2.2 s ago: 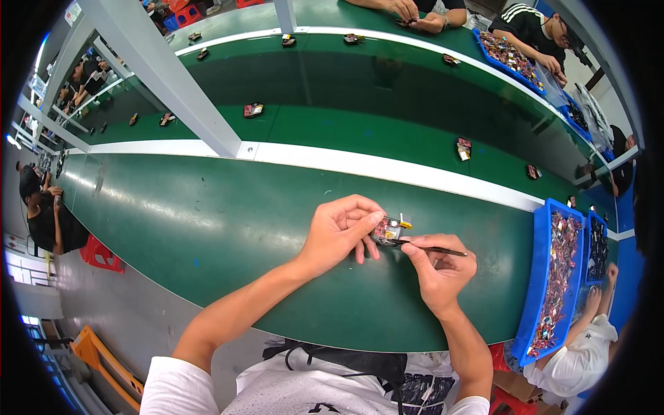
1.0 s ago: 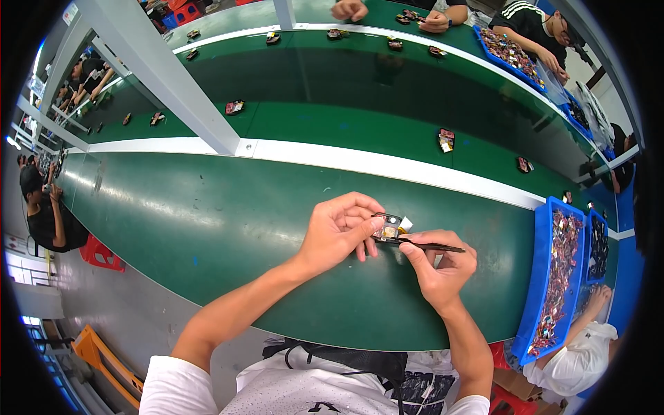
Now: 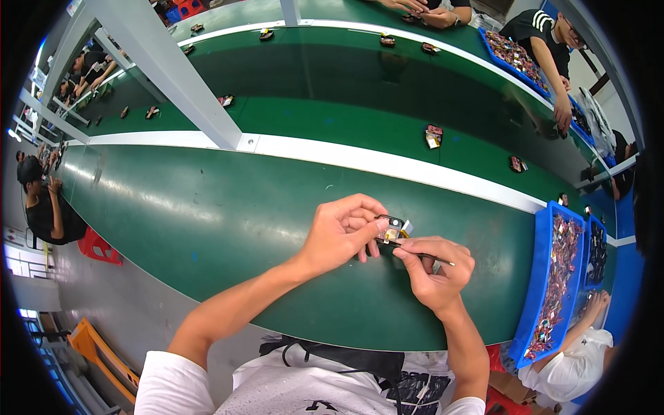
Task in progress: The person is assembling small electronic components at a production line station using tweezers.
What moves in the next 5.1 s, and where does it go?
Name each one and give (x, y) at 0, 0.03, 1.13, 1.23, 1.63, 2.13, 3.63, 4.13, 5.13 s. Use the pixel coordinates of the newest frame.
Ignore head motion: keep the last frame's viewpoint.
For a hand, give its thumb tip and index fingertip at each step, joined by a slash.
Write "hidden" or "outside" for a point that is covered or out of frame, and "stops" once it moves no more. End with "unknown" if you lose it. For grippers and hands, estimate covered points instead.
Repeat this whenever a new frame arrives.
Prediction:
black tweezers: (425, 255) (425, 255) (412, 252) (427, 240) (431, 228) (437, 221) (439, 237) (437, 237) (440, 233)
small black electronic module with battery: (391, 230) (391, 230) (395, 230) (396, 211) (350, 107) (260, 102) stops
small black electronic module with battery: (434, 136) (434, 136) (434, 136) (434, 136) (434, 136) (400, 139) (397, 226) (396, 225) (401, 229)
left hand: (383, 224)/(385, 215) (383, 224)/(385, 214) (383, 219)/(381, 209) (378, 198)/(376, 188) (332, 91)/(320, 82) (391, 119)/(393, 115) (389, 220)/(392, 212) (388, 222)/(390, 212) (394, 227)/(400, 208)
right hand: (401, 247)/(409, 247) (401, 247)/(409, 247) (396, 243)/(400, 244) (406, 235)/(416, 235) (418, 223)/(427, 222) (422, 218)/(432, 217) (421, 238)/(430, 232) stops

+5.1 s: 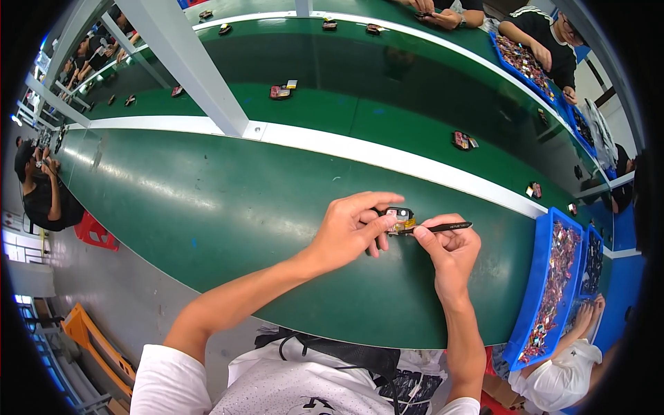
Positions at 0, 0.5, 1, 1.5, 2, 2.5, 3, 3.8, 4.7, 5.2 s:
black tweezers: (438, 227) (442, 236) (439, 239) (435, 242) (442, 251) (448, 243) (463, 224) (462, 227) (458, 241) (466, 235)
small black electronic module with battery: (398, 220) (403, 223) (404, 226) (406, 224) (417, 227) (439, 219) (375, 103) (368, 105) stops
small black electronic module with battery: (463, 140) (463, 140) (463, 140) (463, 140) (463, 140) (463, 140) (463, 140) (460, 176) (455, 244) (462, 245)
left hand: (392, 219)/(399, 201) (393, 217)/(401, 208) (394, 218)/(402, 211) (395, 217)/(402, 209) (401, 225)/(406, 214) (399, 204)/(401, 193) (368, 94)/(358, 84) (412, 143)/(403, 142) (421, 225)/(419, 218) (425, 227)/(425, 219)
right hand: (419, 228)/(425, 224) (417, 232)/(424, 231) (416, 236)/(423, 233) (415, 237)/(424, 235) (419, 243)/(423, 243) (427, 235)/(436, 233) (446, 224)/(453, 218) (444, 227)/(452, 222) (439, 239)/(447, 235) (448, 236)/(452, 232)

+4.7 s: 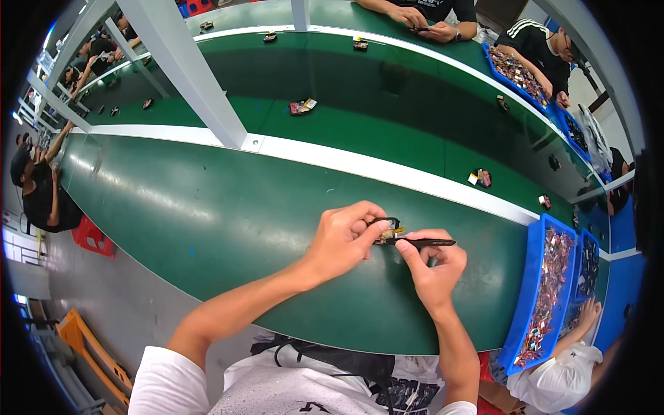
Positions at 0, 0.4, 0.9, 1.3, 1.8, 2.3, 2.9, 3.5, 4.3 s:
black tweezers: (423, 242) (432, 235) (440, 249) (441, 252) (449, 256) (456, 254) (465, 262) (456, 267) (474, 257)
small black electronic module with battery: (388, 231) (393, 232) (406, 237) (411, 236) (425, 240) (435, 241) (450, 243) (455, 248) (382, 125)
left hand: (383, 226)/(383, 220) (387, 228)/(389, 220) (396, 226)/(401, 225) (399, 229)/(404, 225) (408, 231)/(412, 226) (413, 231)/(417, 226) (424, 239)/(427, 229) (426, 240)/(427, 232) (455, 161)/(464, 153)
right hand: (403, 240)/(410, 236) (412, 237)/(417, 233) (417, 244)/(424, 243) (419, 247)/(425, 245) (425, 251)/(433, 250) (434, 252)/(442, 248) (439, 256)/(447, 255) (440, 259)/(446, 260) (461, 252)/(472, 252)

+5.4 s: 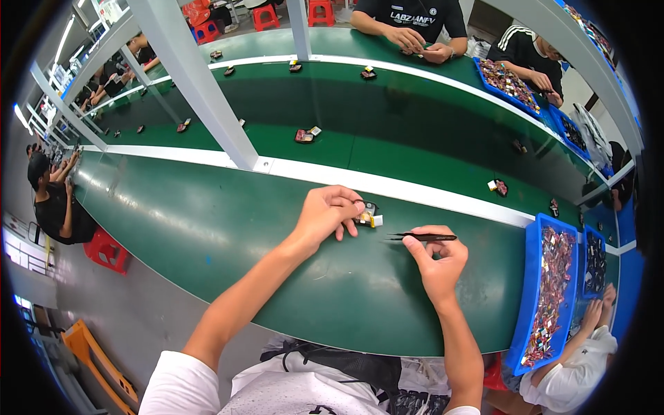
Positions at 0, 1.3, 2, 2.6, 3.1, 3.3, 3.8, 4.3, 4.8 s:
black tweezers: (425, 238) (428, 235) (430, 242) (426, 243) (425, 239) (421, 242) (424, 247) (422, 254) (416, 248)
small black electronic module with battery: (366, 214) (396, 235) (397, 238) (397, 237) (394, 237) (394, 239) (395, 242) (390, 243) (377, 226)
left hand: (363, 204)/(360, 203) (389, 231)/(394, 222) (388, 228)/(395, 225) (387, 229)/(393, 222) (383, 228)/(391, 219) (383, 227)/(390, 220) (385, 229)/(391, 222) (388, 240)/(393, 229) (386, 225)/(388, 217)
right hand: (408, 237)/(415, 235) (413, 237)/(416, 233) (410, 240)/(416, 238) (406, 241)/(413, 239) (407, 238)/(415, 234) (404, 241)/(411, 236) (401, 245)/(407, 242) (402, 249)/(407, 248) (403, 244)/(410, 242)

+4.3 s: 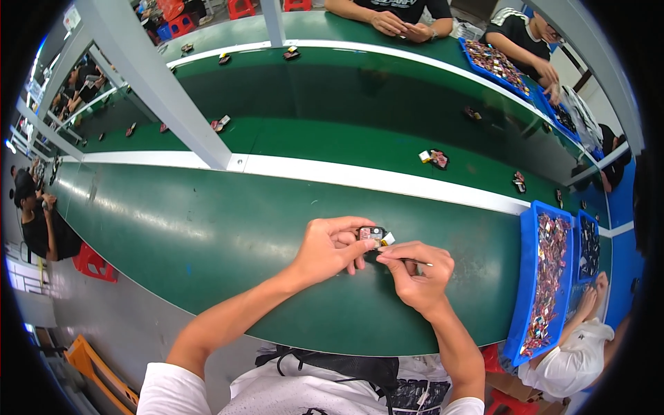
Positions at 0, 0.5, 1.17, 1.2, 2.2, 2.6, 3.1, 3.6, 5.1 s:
black tweezers: (409, 259) (402, 254) (415, 243) (416, 242) (431, 236) (415, 239) (402, 242) (402, 237) (393, 234)
small black electronic module with battery: (373, 238) (358, 218) (291, 115) stops
small black electronic module with battery: (436, 159) (436, 159) (436, 159) (436, 159) (359, 216) (358, 240) (353, 240) (352, 240) (340, 233)
left hand: (369, 242)/(374, 229) (366, 225)/(369, 215) (397, 137)/(408, 123) (410, 145)/(424, 133) (346, 201)/(349, 195) (353, 229)/(355, 221) (354, 234)/(355, 227) (351, 233)/(353, 226) (343, 230)/(345, 221)
right hand: (385, 253)/(390, 253) (386, 249)/(394, 248) (402, 238)/(412, 238) (403, 238)/(412, 238) (411, 235)/(419, 232) (394, 241)/(402, 236) (381, 243)/(388, 238) (380, 240)/(386, 236) (372, 237)/(379, 233)

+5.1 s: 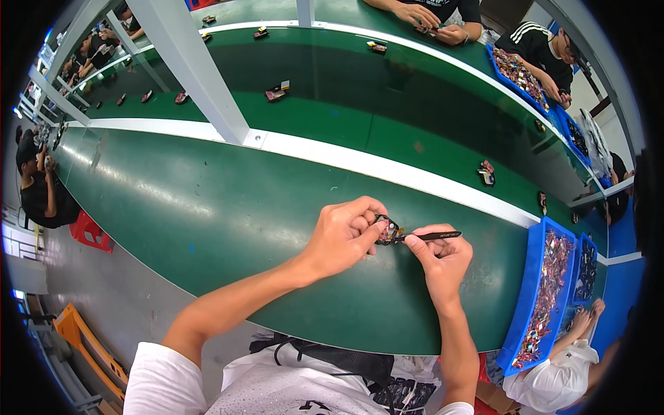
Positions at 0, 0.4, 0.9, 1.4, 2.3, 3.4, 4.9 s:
black tweezers: (432, 236) (436, 234) (432, 241) (428, 238) (418, 246) (412, 243) (401, 246)
small black electronic module with battery: (387, 230) (392, 229) (387, 230) (381, 230) (374, 231) (373, 227) (362, 201)
left hand: (383, 227)/(384, 217) (382, 223)/(386, 211) (378, 219)/(383, 211) (374, 214)/(385, 214) (368, 214)/(375, 217) (366, 222)/(375, 209) (355, 194)/(360, 188)
right hand: (410, 236)/(417, 233) (414, 234)/(420, 230) (406, 238)/(414, 235) (401, 238)/(409, 235) (388, 241)/(397, 239) (385, 237)/(394, 235) (380, 237)/(386, 237)

